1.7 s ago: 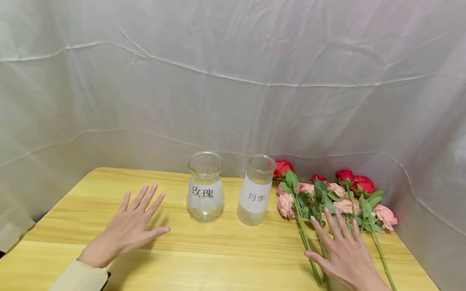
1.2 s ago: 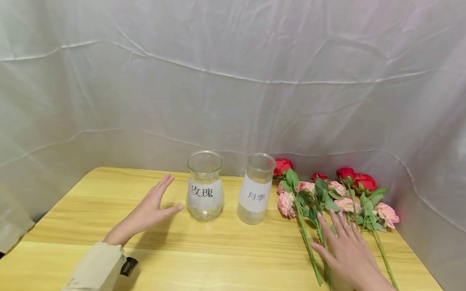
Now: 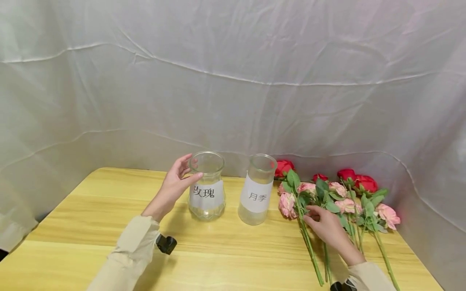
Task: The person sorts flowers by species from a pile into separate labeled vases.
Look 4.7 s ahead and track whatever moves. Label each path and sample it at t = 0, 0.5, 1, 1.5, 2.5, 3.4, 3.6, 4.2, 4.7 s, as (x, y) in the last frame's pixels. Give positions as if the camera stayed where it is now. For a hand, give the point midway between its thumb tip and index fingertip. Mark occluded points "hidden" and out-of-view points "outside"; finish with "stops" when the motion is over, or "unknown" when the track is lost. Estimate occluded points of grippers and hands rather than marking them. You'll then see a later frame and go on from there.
open red rose: (298, 202) (297, 202) (298, 200) (307, 186) (315, 168) (319, 162) (313, 158) (323, 143) (303, 116)
right hand: (305, 213) (301, 217) (301, 217) (305, 204) (301, 192) (288, 178) (286, 172) (287, 150) (271, 131)

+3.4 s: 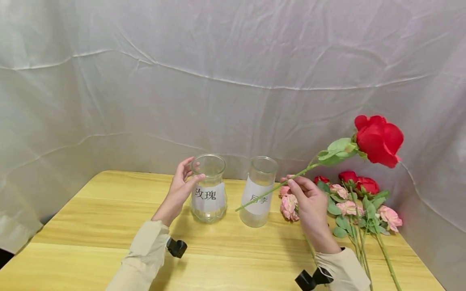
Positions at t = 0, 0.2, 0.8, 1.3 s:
open red rose: (318, 164) (313, 160) (321, 145) (302, 118)
right hand: (288, 180) (286, 174) (287, 152) (271, 133)

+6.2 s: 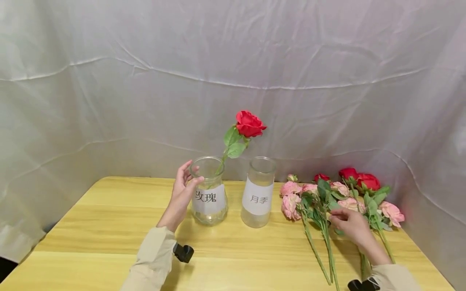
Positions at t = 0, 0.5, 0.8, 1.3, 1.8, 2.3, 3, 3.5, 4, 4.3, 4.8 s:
red rose with dark leaves: (325, 213) (325, 213) (325, 215) (328, 213) (330, 211) (328, 205) (325, 207) (323, 202) (325, 196) (329, 193) (329, 185)
right hand: (331, 214) (328, 223) (329, 223) (331, 225) (332, 221) (332, 215) (329, 216) (324, 213) (325, 207) (324, 204) (316, 199)

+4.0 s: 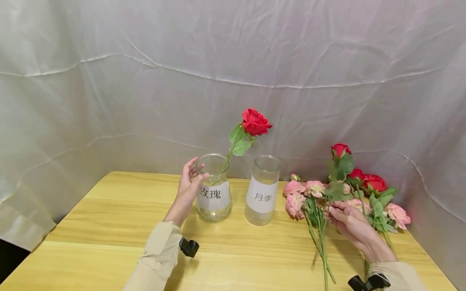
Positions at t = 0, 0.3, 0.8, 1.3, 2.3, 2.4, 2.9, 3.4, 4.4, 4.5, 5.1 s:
red rose with dark leaves: (332, 196) (336, 193) (336, 184) (329, 177) (317, 137) (317, 135) (296, 130) (272, 136) (247, 148) stops
right hand: (329, 207) (328, 203) (321, 198) (306, 194) (289, 152) (288, 149) (272, 144) (254, 150) (234, 160) (234, 161) (233, 167)

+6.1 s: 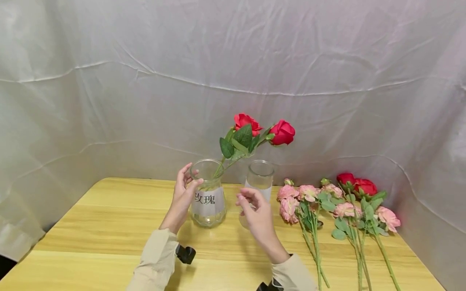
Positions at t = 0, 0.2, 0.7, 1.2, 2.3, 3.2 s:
right hand: (241, 195) (252, 200) (280, 201) (315, 197) (358, 212) (356, 226)

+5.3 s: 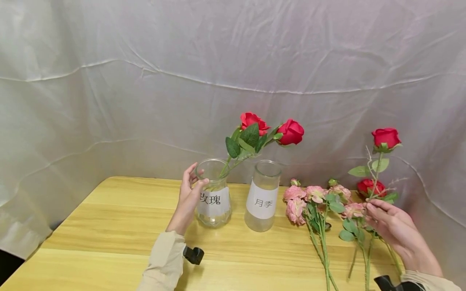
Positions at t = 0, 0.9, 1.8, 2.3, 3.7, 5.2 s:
red rose with pale sprigs: (371, 196) (358, 187) (356, 187) (353, 186) (328, 193) (318, 195)
right hand: (370, 205) (350, 203) (347, 203) (344, 204) (317, 208) (310, 211)

